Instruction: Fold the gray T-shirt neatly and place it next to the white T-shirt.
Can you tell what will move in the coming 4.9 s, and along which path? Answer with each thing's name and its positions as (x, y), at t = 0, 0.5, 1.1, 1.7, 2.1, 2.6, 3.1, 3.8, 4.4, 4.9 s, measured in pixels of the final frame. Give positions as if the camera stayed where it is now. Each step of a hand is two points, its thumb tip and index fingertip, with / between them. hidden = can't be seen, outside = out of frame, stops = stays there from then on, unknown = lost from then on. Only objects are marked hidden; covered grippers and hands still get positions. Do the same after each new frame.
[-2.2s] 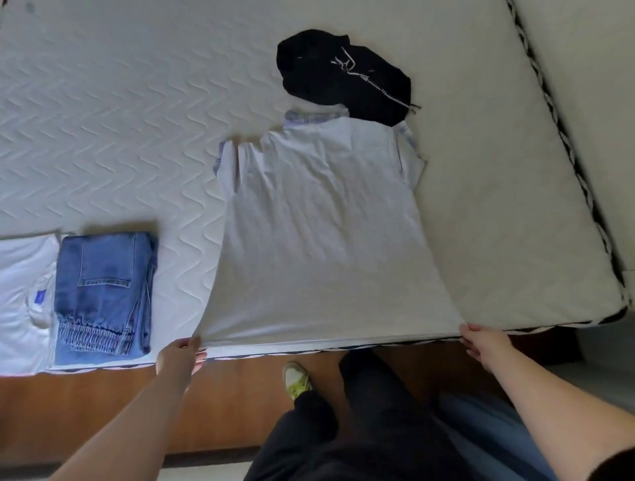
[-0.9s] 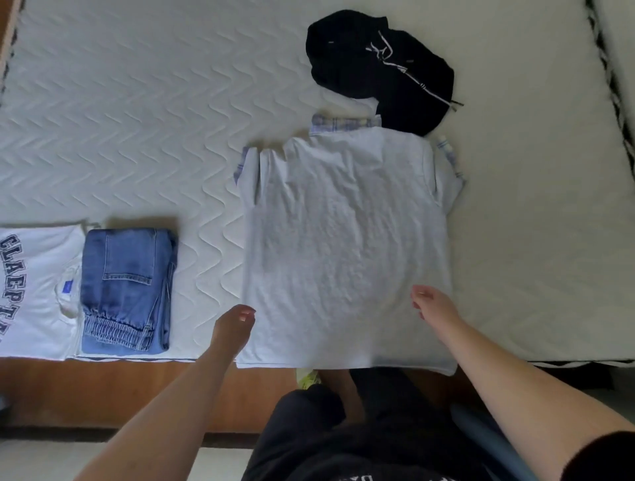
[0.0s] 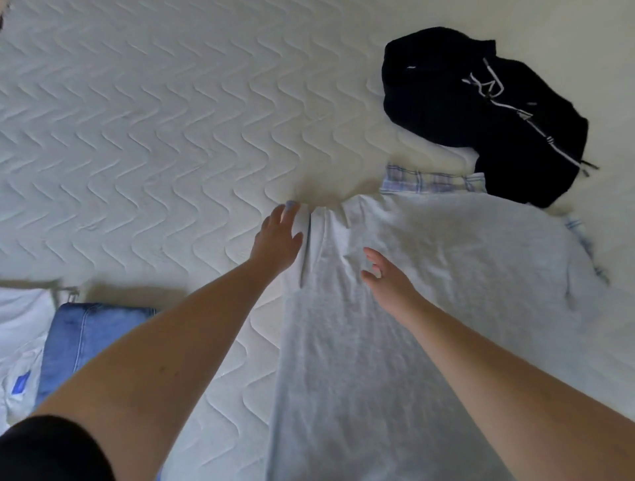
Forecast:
gray T-shirt with plaid collar and cuffs: (432, 337) (431, 323) (423, 320) (425, 322) (418, 322) (420, 325) (422, 335) (419, 328) (420, 316) (418, 312)
left hand: (301, 234)/(294, 203) (277, 234)/(268, 231) (261, 241)/(250, 235) (262, 265)/(257, 262) (233, 273)/(228, 301) (258, 292)/(258, 294) (263, 314)/(236, 303) (298, 224)/(290, 220) (316, 213)/(310, 208) (315, 200)/(316, 200)
right hand: (363, 268)/(365, 245) (330, 245)/(338, 218) (284, 230)/(277, 219) (264, 237)/(267, 216) (263, 224)/(263, 220) (297, 276)/(305, 295) (283, 291)/(295, 304) (304, 268)/(317, 296) (309, 261)/(319, 295) (310, 259)/(319, 295)

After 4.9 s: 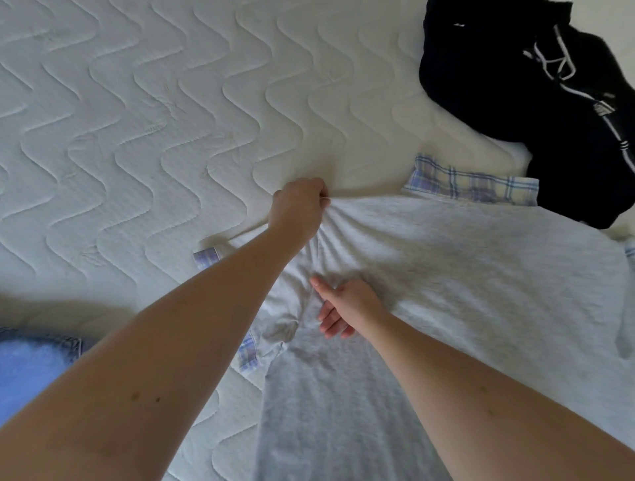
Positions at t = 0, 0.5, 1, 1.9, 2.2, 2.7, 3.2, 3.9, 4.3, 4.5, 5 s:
gray T-shirt with plaid collar and cuffs: (446, 352) (449, 359) (473, 377) (508, 373) (507, 373) (508, 372) (500, 367) (474, 357) (499, 353) (475, 339) (479, 344)
left hand: (321, 194)/(321, 194) (336, 214)/(346, 195) (499, 268)/(511, 244) outside outside outside outside (629, 353)/(610, 348) (588, 281)/(602, 247) (561, 275)/(565, 231) (548, 217)/(548, 197)
right hand: (312, 274)/(319, 320) (313, 274)/(317, 318) (585, 283)/(575, 276) outside outside outside outside outside (623, 298)/outside (594, 288)/(612, 261) (593, 266)/(608, 237)

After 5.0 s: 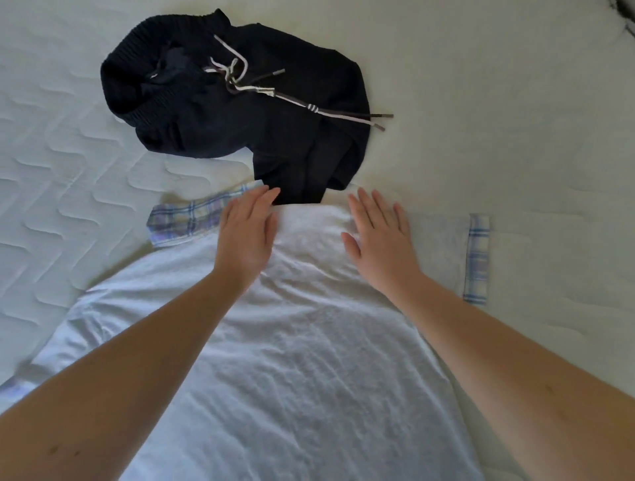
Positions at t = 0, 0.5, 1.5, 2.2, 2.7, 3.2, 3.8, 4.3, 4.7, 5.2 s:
gray T-shirt with plaid collar and cuffs: (248, 362) (263, 358) (248, 354) (251, 364) (261, 381) (269, 393) (258, 397) (240, 392) (230, 396) (230, 397)
black drawstring shorts: (240, 99) (242, 100) (234, 112) stops
left hand: (270, 211)/(273, 190) (267, 192)/(254, 188) (273, 219)/(273, 197) (309, 235)/(303, 204) (399, 381)/(432, 359) (458, 374)/(456, 373) (390, 412)/(408, 419) (319, 441)/(330, 430) (341, 406)/(332, 405) (348, 433)/(340, 415)
right hand: (346, 230)/(355, 194) (303, 193)/(292, 178) (316, 241)/(323, 207) (398, 237)/(407, 201) (439, 402)/(458, 394) outside outside outside outside outside

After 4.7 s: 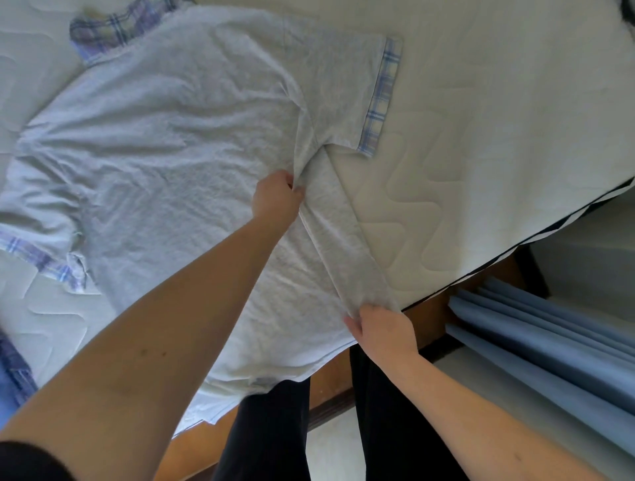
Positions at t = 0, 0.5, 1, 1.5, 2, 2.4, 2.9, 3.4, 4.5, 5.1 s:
gray T-shirt with plaid collar and cuffs: (203, 183) (203, 186) (206, 185) (207, 190) (214, 184) (211, 184) (208, 188) (201, 204) (205, 180) (209, 197)
left hand: (300, 184)/(293, 187) (309, 204)/(302, 199) (334, 248)/(335, 245) (364, 305)/(362, 305) (366, 308)/(367, 308) (370, 330)/(373, 311) (355, 339)/(357, 342) (317, 270)/(317, 277) outside/(266, 37) (183, 86)/(189, 82)
right hand: (345, 313)/(367, 321) (361, 245)/(375, 254) (366, 279)/(377, 284) (390, 333)/(396, 329) (403, 333)/(411, 337) (385, 314)/(386, 320) (401, 325)/(401, 322) (388, 278)/(390, 272) (261, 56)/(257, 25) (259, 103)/(252, 82)

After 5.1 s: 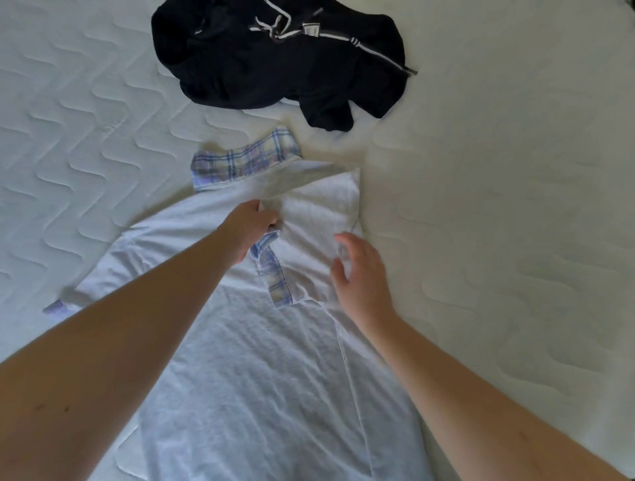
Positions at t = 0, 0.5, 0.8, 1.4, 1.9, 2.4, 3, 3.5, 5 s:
left hand: (271, 221)/(277, 219) (359, 182)/(340, 178) (325, 165)/(330, 169) (302, 228)/(293, 210) (267, 240)/(267, 221) (257, 233)/(245, 213) (340, 181)/(327, 175) (351, 172)/(334, 165) (367, 370)/(359, 364)
right hand: (339, 260)/(336, 238) (356, 245)/(365, 233) (350, 237)/(361, 235) (350, 237)/(365, 233) (348, 247)/(363, 229) (353, 248)/(366, 235) (353, 243)/(367, 244) (352, 245)/(366, 245) (377, 356)/(385, 365)

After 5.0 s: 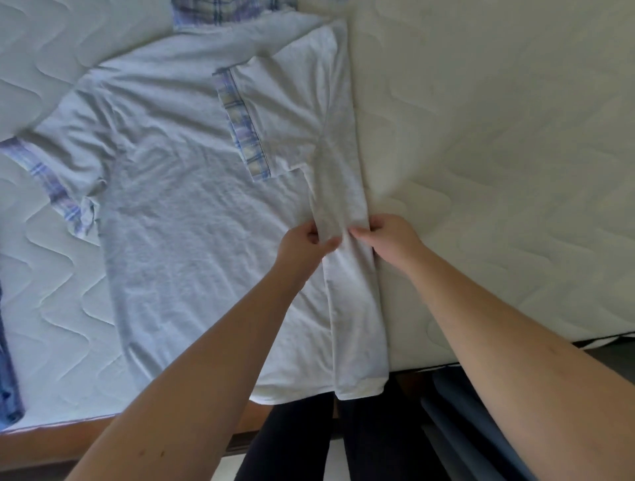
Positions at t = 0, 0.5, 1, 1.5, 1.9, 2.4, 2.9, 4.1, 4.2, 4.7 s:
gray T-shirt with plaid collar and cuffs: (233, 188) (230, 193) (231, 198) (230, 201) (223, 202) (223, 202) (223, 202) (170, 177) (187, 181) (243, 192)
left hand: (339, 235)/(332, 232) (345, 315)/(343, 308) (356, 385)/(354, 371) (350, 397)/(346, 410) (316, 359)/(316, 364) (241, 272)/(248, 272) (99, 183)/(89, 163) (47, 57)/(25, 52) (90, 57)/(81, 55) (115, 78)/(142, 58)
right hand: (350, 227)/(356, 238) (361, 303)/(365, 297) (369, 364)/(366, 353) (378, 386)/(384, 387) (361, 335)/(365, 335) (300, 234)/(298, 217) (195, 161)/(205, 141) (111, 53)/(94, 55) (122, 47)/(112, 62) (213, 144)/(224, 141)

